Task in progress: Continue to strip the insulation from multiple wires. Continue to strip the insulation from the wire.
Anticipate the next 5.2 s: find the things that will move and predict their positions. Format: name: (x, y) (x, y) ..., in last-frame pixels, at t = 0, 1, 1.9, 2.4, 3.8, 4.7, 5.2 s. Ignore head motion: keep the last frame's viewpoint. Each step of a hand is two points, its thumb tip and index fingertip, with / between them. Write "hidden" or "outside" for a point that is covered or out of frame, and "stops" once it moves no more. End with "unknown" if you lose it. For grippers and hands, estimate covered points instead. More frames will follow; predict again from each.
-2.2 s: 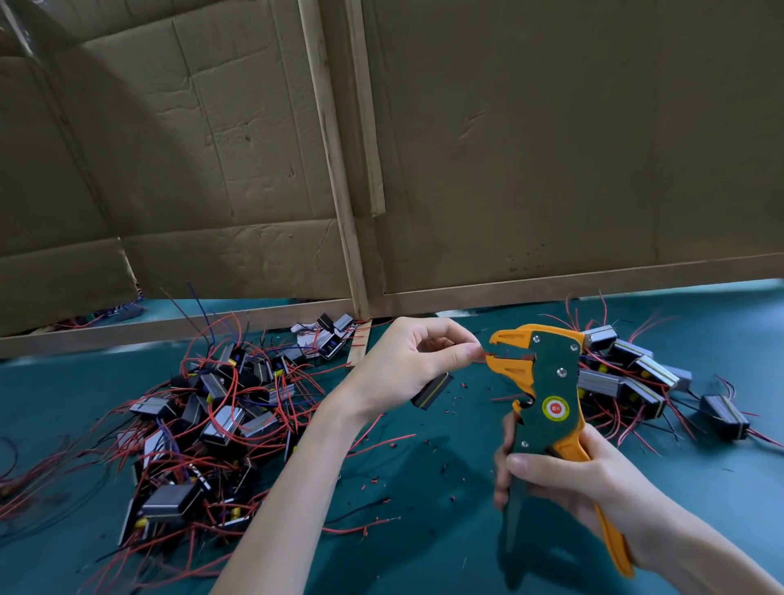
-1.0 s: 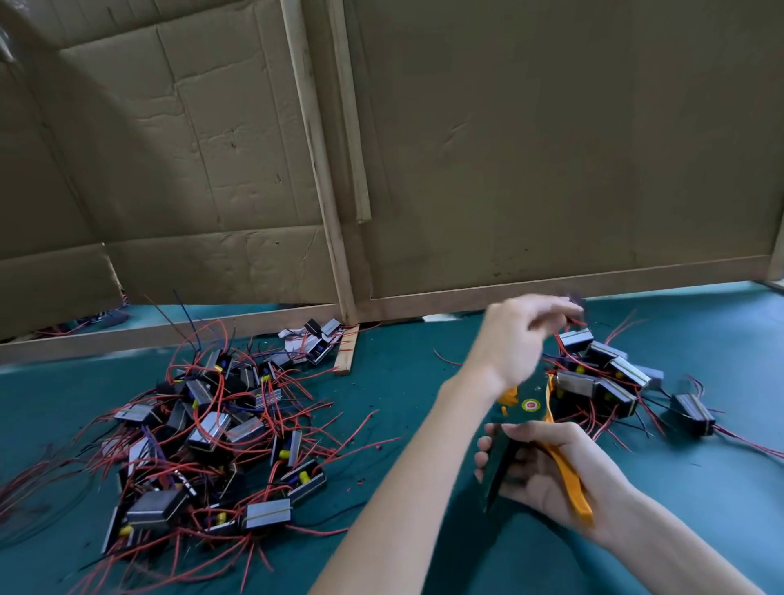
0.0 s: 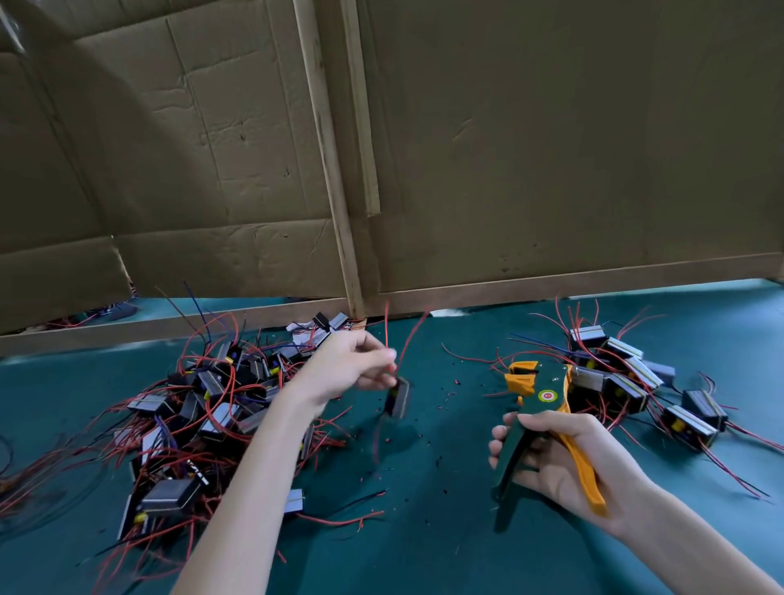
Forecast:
green and orange wire stripper: (546, 400) (536, 402) (534, 407) (537, 403) (534, 396) (538, 414) (534, 404)
small black wired module: (397, 397) hidden (419, 399) (426, 408) (423, 392) (403, 395) (423, 364)
left hand: (393, 355)/(388, 360) (427, 396)/(430, 395) (462, 360)/(461, 366) (456, 369)/(453, 369) (463, 349)/(467, 357) (456, 374)/(462, 377) (447, 331)/(453, 332)
right hand: (517, 428)/(498, 423) (510, 440)/(489, 433) (493, 468)/(483, 451) (485, 449)/(503, 469) (496, 436)/(477, 415) (480, 460)/(511, 477) (490, 454)/(484, 444)

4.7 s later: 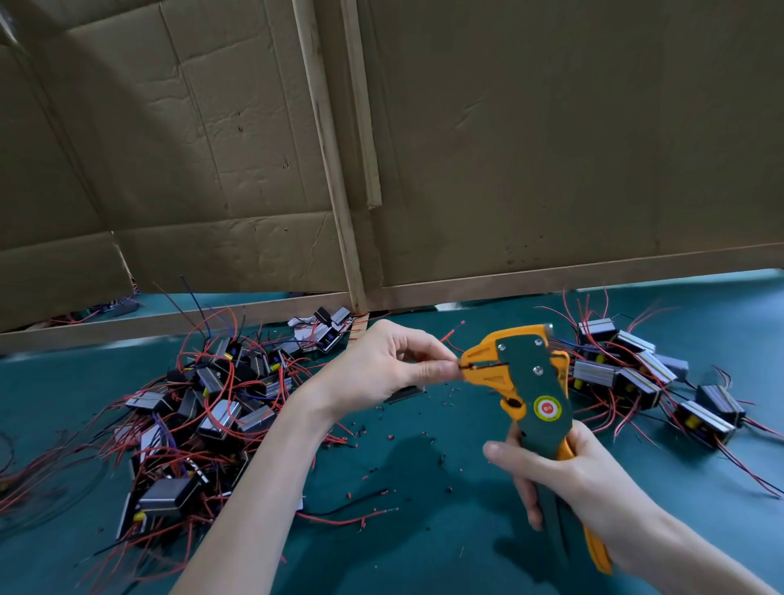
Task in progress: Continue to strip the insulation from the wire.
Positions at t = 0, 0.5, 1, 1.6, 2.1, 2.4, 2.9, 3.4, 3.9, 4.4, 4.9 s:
small black wired module: (404, 391) (426, 359) (601, 352) stops
small black wired module: hidden hidden hidden hidden hidden hidden (348, 324) (399, 392) (417, 377) (424, 385) (428, 382)
left hand: (460, 369)/(466, 372) (450, 325)/(456, 325) (571, 347)/(600, 330) (303, 369)/(283, 357) (306, 323)/(307, 331) (307, 363)/(305, 366) (358, 292)/(350, 303) (410, 365)/(411, 358) (426, 339)/(428, 328) (442, 347)/(433, 341) (446, 332)/(460, 341)
right hand: (485, 459)/(517, 476) (496, 452)/(489, 441) (509, 442)/(498, 440) (507, 440)/(496, 441) (506, 439)/(498, 441) (508, 440)/(499, 439) (507, 440)/(497, 437) (509, 438)/(499, 435) (502, 447)/(493, 437) (504, 445)/(493, 439) (507, 444)/(493, 432)

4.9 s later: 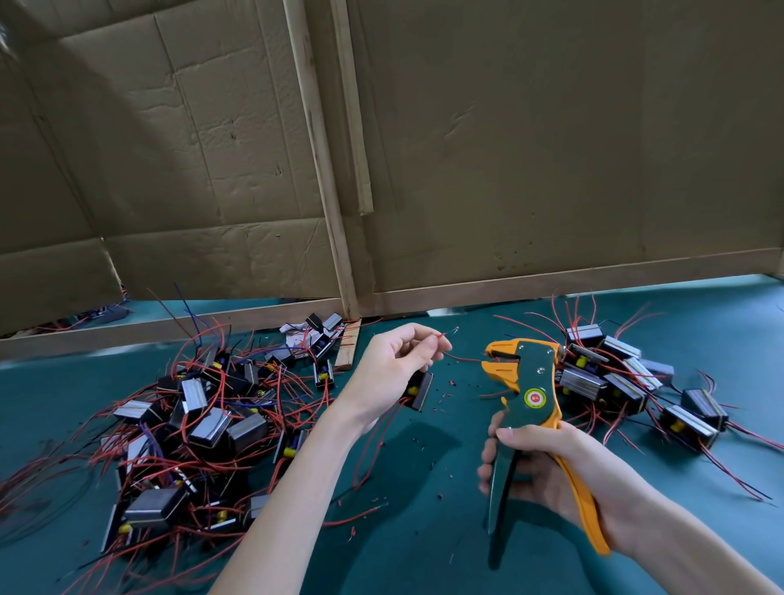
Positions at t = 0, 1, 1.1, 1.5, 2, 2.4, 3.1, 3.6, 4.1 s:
green and orange wire stripper: (534, 402) (542, 415) (541, 420) (549, 406) (545, 404) (542, 413) (538, 414) (532, 407) (533, 411)
small black wired module: (418, 389) (416, 399) (412, 399) (408, 394) (412, 384) (415, 392) (405, 405) (428, 355) (609, 351)
left hand: (436, 340)/(449, 348) (464, 356)/(473, 377) (460, 359)/(469, 377) (442, 360)/(452, 352) (449, 334)/(450, 338) (464, 349)/(467, 359) (455, 365)/(457, 374) (456, 314)/(459, 320) (521, 347)/(552, 304)
right hand: (495, 451)/(482, 439) (494, 482)/(496, 468) (487, 483)/(499, 476) (486, 468)/(483, 444) (492, 468)/(485, 441) (495, 485)/(485, 457) (480, 477)/(499, 480) (494, 470)/(478, 447) (498, 463)/(486, 451)

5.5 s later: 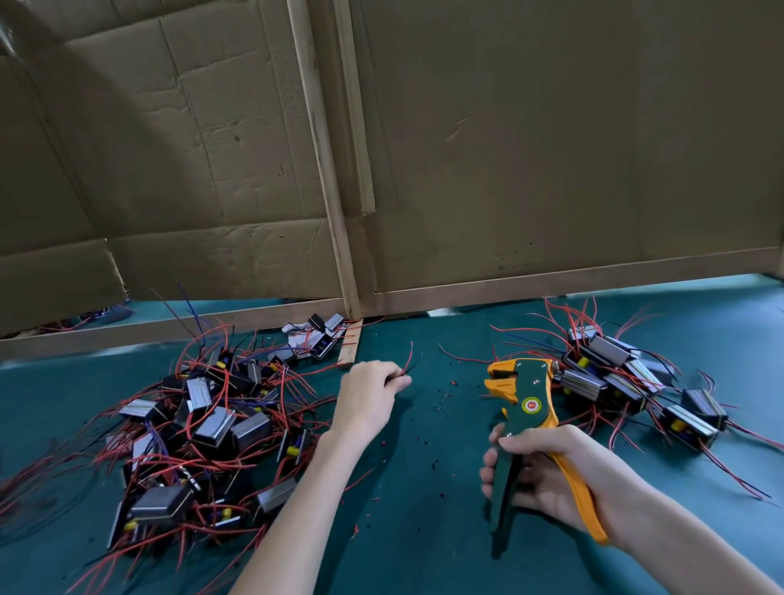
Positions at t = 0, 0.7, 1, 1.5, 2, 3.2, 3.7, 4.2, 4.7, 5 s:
green and orange wire stripper: (530, 410) (534, 401) (539, 399) (548, 402) (551, 416) (548, 397) (542, 407) (540, 422) (530, 412) (530, 406)
small black wired module: hidden (435, 382) (416, 383) (419, 392) (411, 392) (427, 400) (432, 392) (409, 396) (394, 398) (432, 386)
left hand: (407, 374)/(401, 386) (450, 344)/(440, 342) (459, 341)/(453, 343) (471, 344)/(473, 353) (469, 351)/(476, 363) (446, 363)/(449, 367) (466, 355)/(471, 361) (455, 369)/(459, 378) (436, 365)/(440, 374) (469, 330)/(474, 336)
right hand: (498, 459)/(487, 448) (500, 460)/(482, 438) (506, 463)/(486, 437) (501, 469)/(489, 437) (494, 479)/(506, 476) (498, 449)/(493, 438) (498, 482)/(491, 453) (487, 490)/(502, 481) (482, 482)/(470, 455) (505, 457)/(488, 448)

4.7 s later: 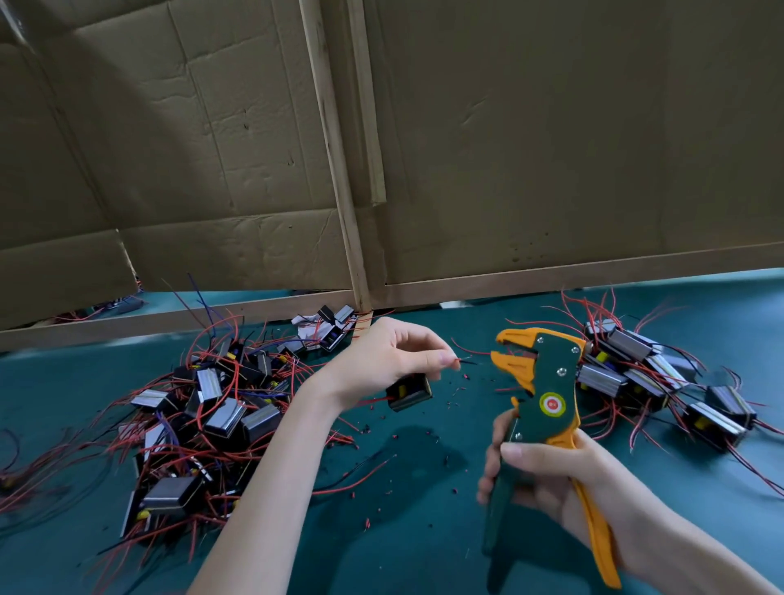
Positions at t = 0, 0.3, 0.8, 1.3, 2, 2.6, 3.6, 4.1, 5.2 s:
green and orange wire stripper: (551, 409) (550, 402) (556, 401) (554, 406) (554, 405) (551, 406) (561, 404) (567, 414) (558, 391)
small black wired module: (408, 391) (445, 380) (507, 361) (568, 343) (568, 343) (568, 343) hidden hidden hidden
small black wired module: (306, 438) (306, 438) (306, 438) (302, 437) (400, 367) (435, 419) (434, 389) (431, 394) (427, 385)
left hand: (451, 358)/(455, 368) (485, 322)/(490, 328) (552, 347)/(582, 345) (298, 424)/(319, 413) (388, 362)/(401, 351) (442, 384)/(439, 358) (485, 343)/(484, 353) (482, 348)/(476, 354) (476, 339)/(478, 347)
right hand: (502, 481)/(487, 451) (523, 454)/(504, 445) (530, 447)/(509, 436) (526, 444)/(510, 435) (527, 444)/(513, 437) (525, 448)/(507, 439) (523, 489)/(506, 446) (495, 472)/(520, 472) (524, 469)/(500, 421)

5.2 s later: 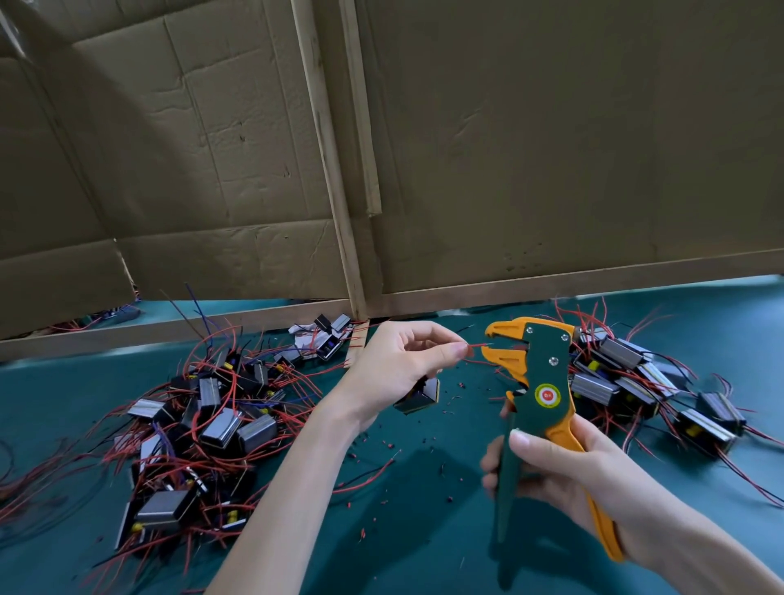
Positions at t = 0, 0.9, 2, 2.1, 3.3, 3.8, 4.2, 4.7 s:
green and orange wire stripper: (548, 399) (534, 416) (543, 402) (542, 404) (539, 405) (543, 410) (537, 418) (542, 421)
small black wired module: (419, 394) (405, 406) (604, 363) stops
small black wired module: (294, 496) (294, 496) (294, 496) (294, 496) (401, 412) (405, 411) (401, 410) (394, 421)
left hand: (468, 348)/(470, 356) (459, 368)/(464, 374) (397, 372)/(435, 376) (341, 434)/(364, 433) (431, 346)/(441, 347) (464, 358)/(469, 367) (462, 361)/(467, 375) (455, 366)/(462, 377)
right hand: (514, 476)/(492, 429) (465, 484)/(489, 482) (507, 457)/(492, 440) (507, 459)/(492, 443) (497, 471)/(487, 448) (506, 494)/(485, 458) (499, 506)/(486, 471) (479, 485)/(513, 491)

